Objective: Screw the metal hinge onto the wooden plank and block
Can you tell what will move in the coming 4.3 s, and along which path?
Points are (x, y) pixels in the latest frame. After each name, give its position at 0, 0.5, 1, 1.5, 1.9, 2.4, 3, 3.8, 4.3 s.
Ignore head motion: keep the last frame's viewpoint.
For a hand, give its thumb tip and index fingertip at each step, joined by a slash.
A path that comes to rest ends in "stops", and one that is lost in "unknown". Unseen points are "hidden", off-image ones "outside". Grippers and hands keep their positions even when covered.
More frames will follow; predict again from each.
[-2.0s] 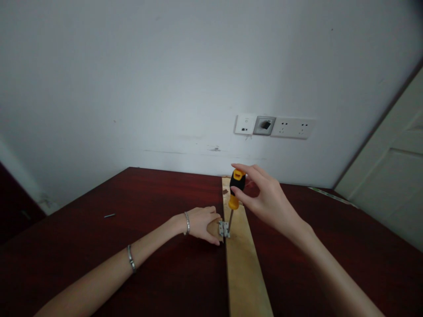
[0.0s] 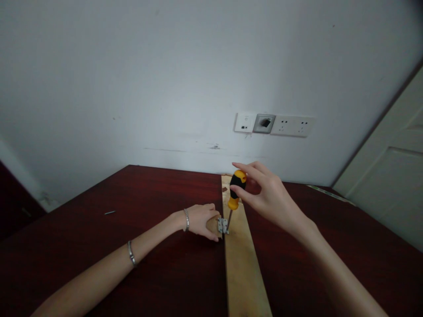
yellow and black screwdriver: (235, 194) (235, 193) (236, 193) (236, 194) (235, 194) (235, 193) (255, 183) stops
left hand: (218, 245)/(219, 219) (217, 244)/(219, 218) (218, 245)/(220, 217) (217, 245)/(220, 217) (217, 245)/(220, 217) (218, 245)/(220, 217) (221, 247)/(225, 218) (228, 235)/(226, 229) (227, 234)/(226, 231)
right hand: (235, 187)/(231, 166) (240, 186)/(231, 166) (241, 186)/(231, 166) (237, 187)/(231, 171) (236, 189)/(229, 171) (238, 188)/(231, 168) (258, 177)/(254, 152) (257, 177)/(250, 156) (256, 178)/(250, 156)

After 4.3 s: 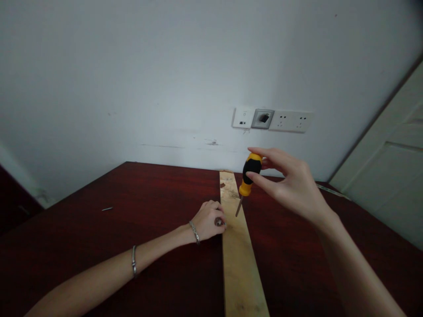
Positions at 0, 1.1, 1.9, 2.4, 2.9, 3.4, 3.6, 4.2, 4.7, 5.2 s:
yellow and black screwdriver: (249, 180) (248, 179) (249, 180) (255, 181) (256, 180) (254, 177) (250, 175) (237, 182) stops
small wooden block with metal hinge: (217, 221) (217, 221) (217, 221) (217, 221) (217, 221) (217, 221) (217, 221) (213, 221) (209, 213) (209, 201)
metal screw: hidden (224, 219) (149, 215) (107, 212) (107, 214) (104, 216) (103, 217) (100, 221) stops
left hand: (225, 228)/(224, 226) (227, 221)/(225, 220) (168, 197)/(165, 197) (103, 222)/(103, 221) (111, 220)/(107, 221) (126, 214)/(133, 204) (168, 222)/(177, 203) (210, 250)/(213, 211) (204, 232)/(209, 206) (210, 219)/(212, 193)
right hand: (253, 173)/(247, 151) (254, 172)/(248, 151) (253, 173)/(249, 151) (256, 172)/(257, 148) (256, 170)/(259, 144) (255, 168)/(259, 142) (253, 167)/(255, 144) (237, 175)/(236, 158) (239, 175)/(239, 160) (235, 181)/(237, 158)

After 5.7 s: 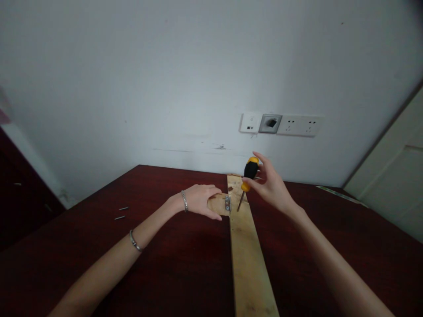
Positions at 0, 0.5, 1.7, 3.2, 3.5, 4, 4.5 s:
yellow and black screwdriver: (249, 178) (256, 161) (245, 160) (242, 162) (243, 162) (246, 160) (253, 158)
right hand: (244, 179)/(253, 154) (253, 162)/(270, 133) (241, 163)/(260, 130) (237, 168)/(252, 135) (239, 166)/(254, 134) (244, 164)/(258, 131) (249, 162)/(267, 129)

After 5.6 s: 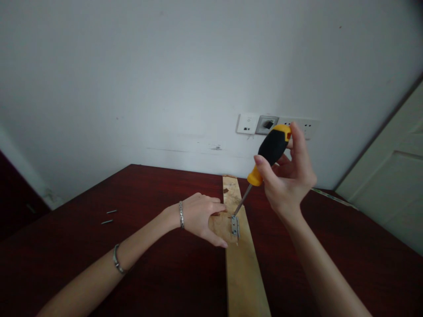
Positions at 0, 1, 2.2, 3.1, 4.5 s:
yellow and black screwdriver: (266, 160) (259, 164) (243, 177) (234, 178) (238, 175)
small wooden block with metal hinge: (224, 227) (224, 228) (222, 226) (216, 216) (214, 211)
left hand: (226, 251)/(224, 216) (225, 251)/(222, 217) (223, 245)/(217, 220) (218, 233)/(212, 214) (217, 228)/(216, 205)
right hand: (257, 159)/(292, 123) (250, 162)/(280, 126) (237, 168)/(245, 151) (237, 172)/(238, 147) (240, 172)/(243, 152)

